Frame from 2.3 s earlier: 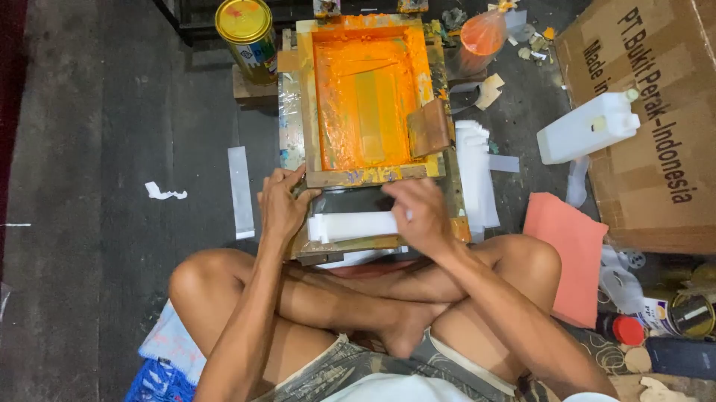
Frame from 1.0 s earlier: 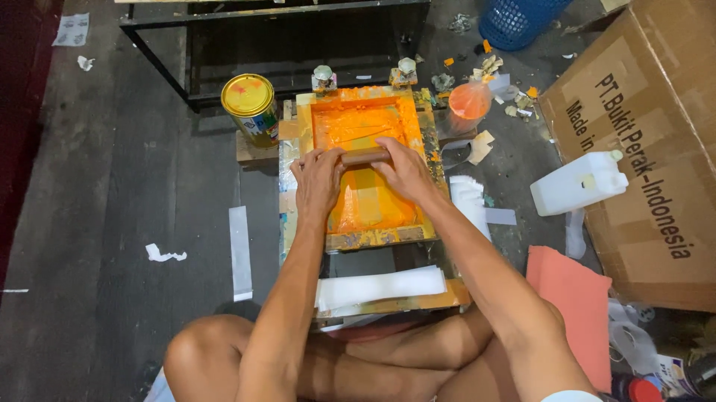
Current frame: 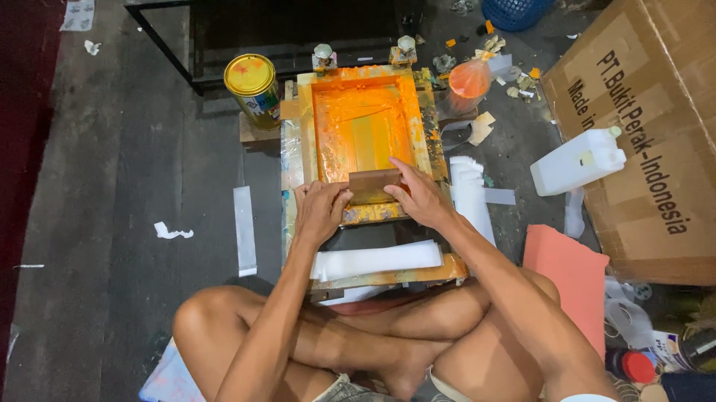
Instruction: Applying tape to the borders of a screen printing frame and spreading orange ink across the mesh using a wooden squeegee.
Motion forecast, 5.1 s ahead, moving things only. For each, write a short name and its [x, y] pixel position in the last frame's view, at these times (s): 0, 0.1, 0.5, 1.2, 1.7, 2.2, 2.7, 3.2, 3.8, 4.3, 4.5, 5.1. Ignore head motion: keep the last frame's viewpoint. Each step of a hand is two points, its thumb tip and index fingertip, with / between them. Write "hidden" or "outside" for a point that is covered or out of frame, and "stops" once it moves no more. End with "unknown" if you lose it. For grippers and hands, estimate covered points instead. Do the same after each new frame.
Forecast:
wooden squeegee: [375, 185] [373, 183] [371, 161] [370, 142] [369, 165] [369, 194] [370, 182] [360, 137] [362, 145] [369, 180] [370, 177] [366, 144]
left hand: [351, 193]/[349, 189] [352, 197]/[349, 185] [353, 177]/[347, 166] [346, 148]/[347, 137] [342, 171]/[348, 162] [353, 205]/[348, 195] [353, 196]/[344, 185] [340, 147]/[338, 137] [336, 151]/[342, 139] [345, 185]/[348, 177] [353, 190]/[346, 176] [349, 166]/[335, 136]
right hand: [389, 186]/[391, 158] [386, 193]/[392, 155] [384, 174]/[392, 134] [387, 143]/[389, 137] [389, 164]/[385, 158] [392, 197]/[391, 174] [387, 192]/[390, 159] [375, 145]/[380, 133] [385, 148]/[377, 135] [384, 183]/[385, 163] [388, 184]/[389, 154] [384, 157]/[390, 121]

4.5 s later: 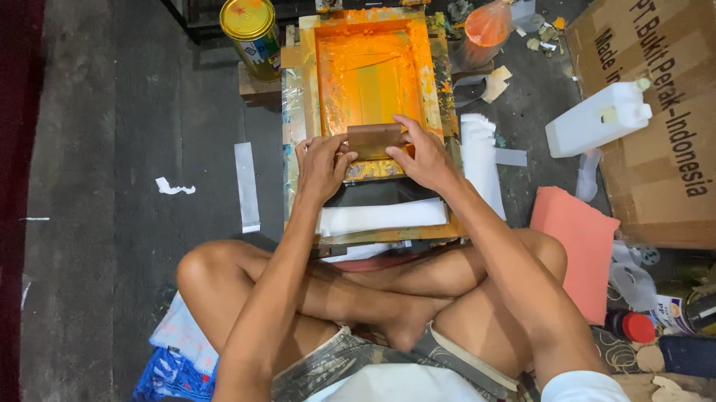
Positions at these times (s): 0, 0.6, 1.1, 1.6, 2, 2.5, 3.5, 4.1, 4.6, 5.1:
wooden squeegee: [374, 141] [370, 106] [368, 89] [370, 123] [368, 146] [372, 127] [368, 124] [374, 151] [369, 111] [371, 102]
left hand: [355, 155]/[348, 140] [352, 129]/[337, 97] [346, 95]/[353, 78] [344, 127]/[351, 115] [349, 158]/[346, 143] [353, 148]/[338, 110] [341, 128]/[343, 115] [355, 164]/[348, 143] [354, 134]/[338, 98] [348, 109]/[354, 97]
right hand: [393, 149]/[394, 116] [389, 119]/[397, 80] [379, 92]/[379, 80] [382, 119]/[380, 114] [387, 155]/[387, 135] [390, 142]/[395, 101] [391, 121]/[379, 116] [393, 161]/[397, 142] [392, 122]/[400, 82] [392, 103]/[381, 89]

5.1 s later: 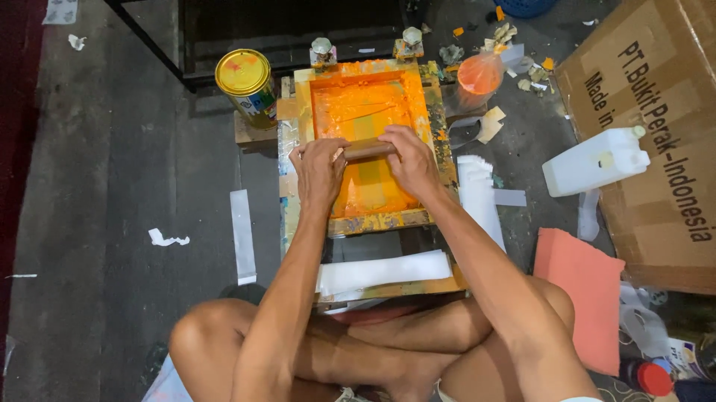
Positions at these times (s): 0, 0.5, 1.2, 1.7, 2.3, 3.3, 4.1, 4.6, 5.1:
wooden squeegee: [367, 150] [368, 183] [370, 200] [366, 159] [369, 160] [370, 194] [365, 147] [368, 179] [372, 211]
left hand: [343, 156]/[349, 146] [342, 188]/[348, 179] [349, 215]/[340, 186] [351, 178]/[335, 143] [343, 164]/[348, 151] [353, 213]/[339, 177] [343, 158]/[344, 143] [343, 185]/[345, 173] [349, 221]/[342, 204]
right hand: [388, 151]/[377, 139] [389, 183]/[377, 176] [391, 210]/[390, 172] [385, 170]/[394, 130] [390, 160]/[384, 153] [390, 210]/[396, 170] [386, 150]/[379, 136] [389, 174]/[385, 176] [395, 218]/[389, 191]

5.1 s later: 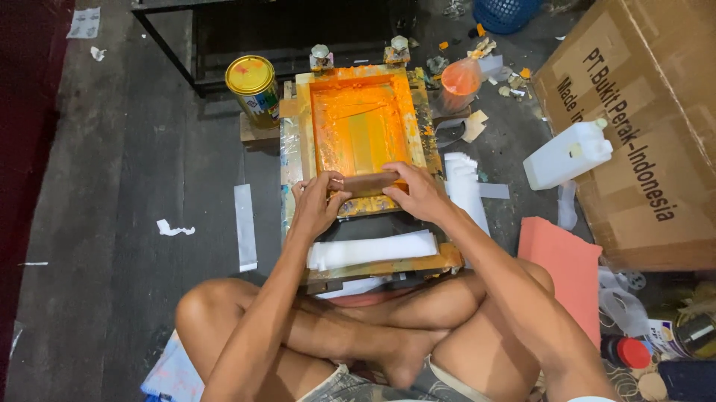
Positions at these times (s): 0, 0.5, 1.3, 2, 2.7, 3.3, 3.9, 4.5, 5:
wooden squeegee: [369, 184] [363, 149] [362, 127] [367, 188] [360, 130] [362, 118] [371, 182] [372, 182] [418, 159]
left hand: [349, 195]/[342, 180] [348, 179]/[341, 152] [342, 152]/[344, 140] [345, 198]/[344, 180] [347, 161]/[334, 132] [343, 144]/[345, 134] [348, 195]/[349, 184] [361, 188]/[340, 167] [349, 176]/[326, 159]
right hand: [389, 189]/[383, 166] [383, 172]/[387, 134] [382, 145]/[378, 137] [388, 195]/[387, 181] [381, 152]/[383, 119] [380, 137]/[371, 129] [389, 189]/[384, 181] [382, 181]/[383, 169] [420, 168]/[431, 173]

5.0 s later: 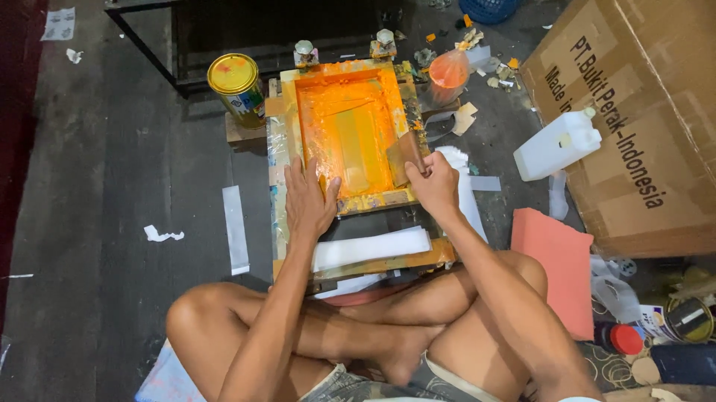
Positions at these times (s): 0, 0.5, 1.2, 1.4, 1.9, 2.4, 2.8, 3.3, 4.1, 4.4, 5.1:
orange-inked wooden screen printing frame: [349, 135] [350, 137] [346, 111] [346, 102] [350, 102] [347, 132] stops
translucent white strip: hidden hidden [354, 192] [352, 185] [343, 193] [343, 209] [274, 171] [207, 222] [227, 221] [211, 196] [233, 218]
left hand: [338, 176]/[314, 159] [337, 216]/[297, 166] [294, 170]/[247, 136] [286, 149]/[246, 116] [292, 151]/[250, 117] [311, 213]/[272, 171] [300, 220]/[273, 188] [203, 214]/[210, 216] [226, 231]/[231, 230] [219, 217]/[221, 213] [233, 244]/[233, 250]
right hand: [409, 165]/[420, 170] [418, 163]/[435, 183] [370, 228]/[381, 237] [369, 226]/[362, 218] [361, 228]/[372, 231] [368, 173]/[356, 169] [303, 160]/[297, 150] [220, 241]/[207, 230] [240, 236]/[236, 231] [231, 226]/[229, 218] [242, 241]/[246, 241]

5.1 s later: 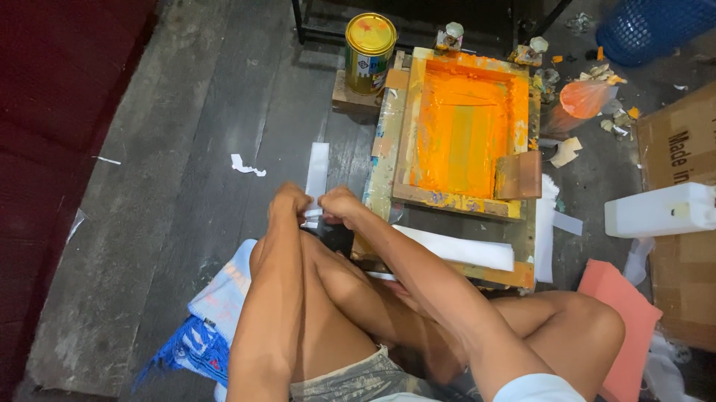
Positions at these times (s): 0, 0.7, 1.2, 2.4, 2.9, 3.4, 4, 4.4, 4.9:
orange-inked wooden screen printing frame: [465, 133] [465, 133] [465, 133] [465, 133] [465, 126] [478, 111] [493, 86] [493, 86] [474, 118]
translucent white strip: [318, 179] [340, 169] stops
translucent white strip: hidden hidden [470, 243] [491, 196] [520, 219] [493, 231] [478, 166] [472, 168] [482, 194]
left hand: [307, 203]/[304, 208] [348, 180]/[350, 190] [450, 240]/[454, 230] [456, 203]/[456, 204] [426, 199]/[416, 159] [433, 159]/[418, 126] [442, 112]/[435, 79] [443, 110]/[435, 77] [418, 176]/[414, 145]
right hand: [320, 203]/[321, 204] [378, 194]/[365, 188] [484, 244]/[480, 232] [502, 204]/[498, 197] [520, 203]/[513, 191] [492, 210]/[479, 204] [472, 208]/[466, 198] [472, 212]/[465, 205] [489, 222]/[482, 218]

